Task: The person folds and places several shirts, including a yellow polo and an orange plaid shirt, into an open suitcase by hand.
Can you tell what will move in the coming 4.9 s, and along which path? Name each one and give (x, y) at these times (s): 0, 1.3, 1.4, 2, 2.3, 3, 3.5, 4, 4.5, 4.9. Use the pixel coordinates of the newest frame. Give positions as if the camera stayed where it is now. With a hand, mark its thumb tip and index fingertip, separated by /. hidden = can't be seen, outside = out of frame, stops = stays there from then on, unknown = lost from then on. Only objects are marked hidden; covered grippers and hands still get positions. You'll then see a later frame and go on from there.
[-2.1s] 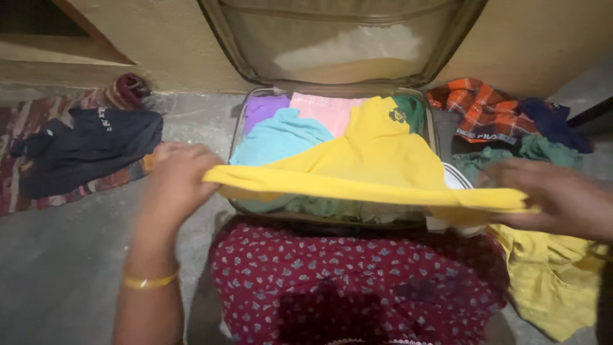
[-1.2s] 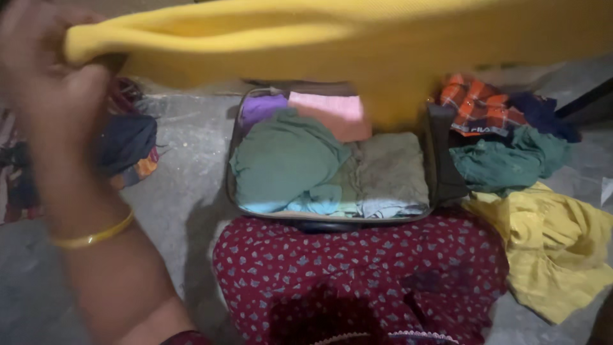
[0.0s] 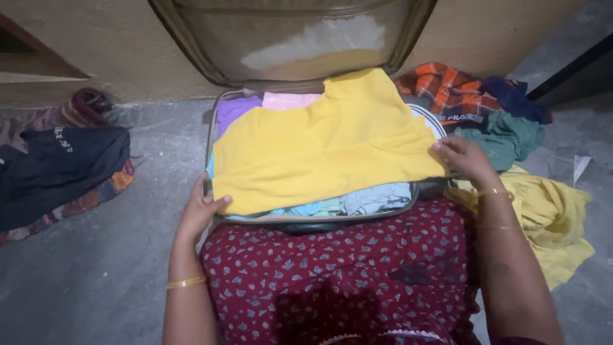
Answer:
yellow polo shirt with white collar: (330, 149) (329, 157) (330, 158) (330, 159) (331, 158) (331, 162) (328, 161) (326, 159) (329, 158) (330, 155)
left hand: (228, 198)/(206, 174) (220, 198)/(205, 179) (221, 197)/(206, 181) (224, 186)/(208, 173) (227, 188)/(216, 174) (228, 193)/(212, 174) (217, 191)/(202, 173) (216, 193)/(202, 173) (205, 169)/(189, 155) (227, 134)/(218, 119)
right hand: (436, 147)/(437, 146) (435, 126)/(440, 120) (431, 130)/(437, 124) (422, 124)/(428, 119) (406, 124)/(420, 117) (413, 138)/(420, 125) (417, 141)/(419, 134) (435, 179)/(421, 171) (405, 159)/(405, 143) (388, 58)/(395, 60)

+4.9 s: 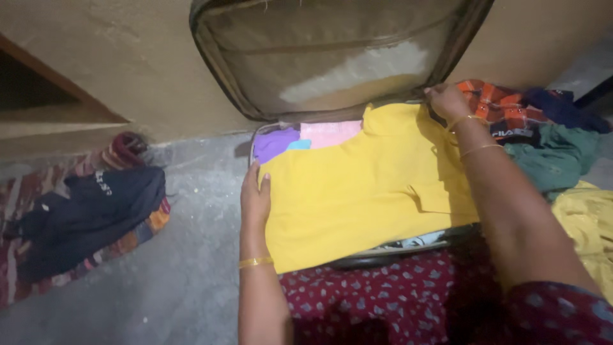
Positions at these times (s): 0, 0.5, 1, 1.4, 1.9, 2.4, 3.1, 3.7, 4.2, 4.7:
yellow polo shirt with white collar: (369, 190) (365, 200) (367, 192) (375, 196) (379, 212) (377, 207) (380, 201) (403, 194) (416, 190) (402, 187)
left hand: (266, 176)/(256, 162) (274, 183)/(267, 170) (249, 182)/(246, 178) (247, 200)/(252, 193) (264, 224)/(266, 217) (258, 213)/(247, 200) (265, 218)/(257, 216) (300, 200)/(300, 180) (325, 197)/(321, 182) (305, 178)/(311, 176)
right hand: (420, 88)/(426, 89) (410, 118)/(418, 111) (429, 122)/(424, 110) (463, 149)/(456, 132) (460, 189)/(448, 171) (439, 149)/(440, 130) (293, 253)/(288, 229) (343, 204)/(347, 170) (328, 229)/(347, 188) (330, 206)/(330, 171)

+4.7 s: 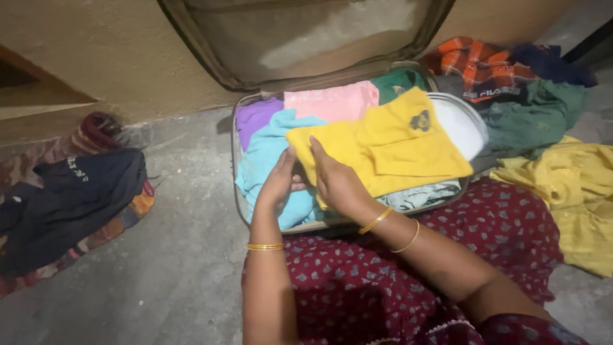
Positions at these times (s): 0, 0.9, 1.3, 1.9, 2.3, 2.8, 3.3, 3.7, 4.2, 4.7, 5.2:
yellow polo shirt with white collar: (393, 149) (406, 144) (407, 105) (338, 169) (344, 161) (343, 157) (341, 160) stops
left hand: (290, 148)/(297, 146) (288, 150)/(295, 146) (296, 151)/(307, 146) (308, 154)/(276, 137) (339, 125)/(305, 117) (303, 148)/(292, 135) (299, 143)/(291, 141) (301, 135)/(292, 135) (295, 139)/(296, 145) (298, 143)/(291, 133) (293, 146)/(292, 136)
right hand: (319, 175)/(316, 137) (363, 164)/(378, 132) (411, 93)/(408, 80) (397, 186)/(392, 175) (344, 107)/(348, 106) (340, 114)/(341, 111) (341, 115)/(342, 110) (338, 122)/(338, 116) (346, 112)/(342, 109) (338, 118)/(337, 104) (323, 134)/(317, 123)

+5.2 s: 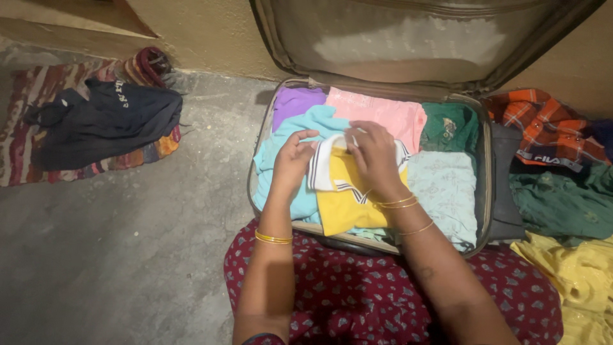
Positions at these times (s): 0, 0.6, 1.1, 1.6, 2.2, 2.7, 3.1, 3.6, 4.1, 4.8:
left hand: (316, 146)/(318, 136) (331, 156)/(323, 132) (335, 156)/(322, 134) (374, 173)/(366, 154) (368, 170)/(367, 156) (346, 168)/(354, 159) (346, 166)/(352, 164) (348, 165)/(353, 160) stops
right hand: (351, 147)/(348, 134) (351, 151)/(351, 148) (387, 141)/(396, 137) (406, 138)/(402, 123) (396, 159)/(389, 152) (363, 170)/(380, 175) (376, 166)/(369, 163) (376, 175)/(364, 168) (363, 168)/(362, 162) (365, 171)/(359, 166)

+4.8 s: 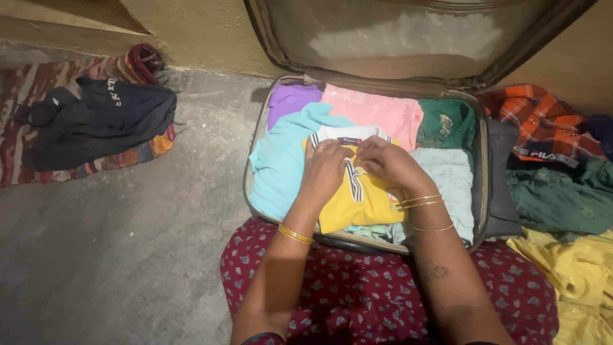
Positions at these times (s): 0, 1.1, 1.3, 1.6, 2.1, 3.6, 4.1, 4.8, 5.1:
yellow polo shirt with white collar: (356, 180) (356, 180) (356, 181) (354, 179) (356, 179) (350, 182) (352, 183) (380, 166) (397, 174)
left hand: (347, 163)/(350, 155) (339, 160)/(347, 150) (342, 157)/(345, 144) (345, 159)/(341, 131) (351, 176)/(331, 123) (320, 168)/(301, 144) (322, 163)/(304, 140) (289, 140)/(331, 135) (339, 152)/(354, 148)
right hand: (363, 168)/(357, 162) (359, 165)/(357, 157) (357, 165)/(357, 158) (351, 163)/(355, 152) (378, 145)/(388, 138) (382, 213)/(391, 181) (355, 229)/(350, 199) (434, 149)/(409, 136) (447, 157)/(440, 154)

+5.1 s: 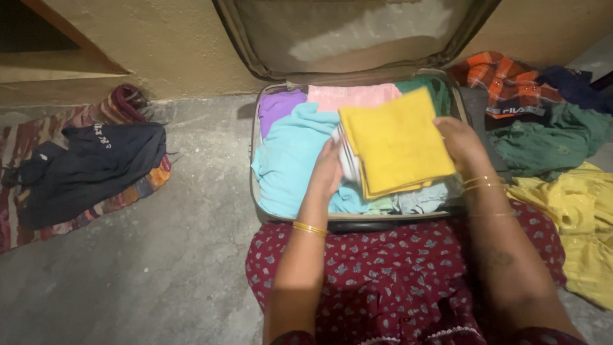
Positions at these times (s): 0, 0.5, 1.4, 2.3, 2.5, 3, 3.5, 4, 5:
yellow polo shirt with white collar: (393, 144) (395, 147) (384, 147) (390, 145) (390, 145) (385, 146) (382, 147) (389, 152) (416, 76)
left hand: (337, 135)/(349, 131) (348, 156)/(336, 136) (358, 156)/(338, 119) (346, 118)/(344, 115) (349, 124)/(340, 105) (390, 171)/(366, 132) (394, 179)/(364, 131) (344, 134)/(330, 118) (344, 145)/(337, 132)
right hand: (433, 118)/(426, 118) (367, 168)/(377, 147) (385, 152)/(389, 128) (378, 192)/(372, 185) (383, 181)/(378, 174) (386, 158)/(388, 131) (383, 158)/(386, 132) (418, 128)/(420, 128) (443, 96)/(421, 81)

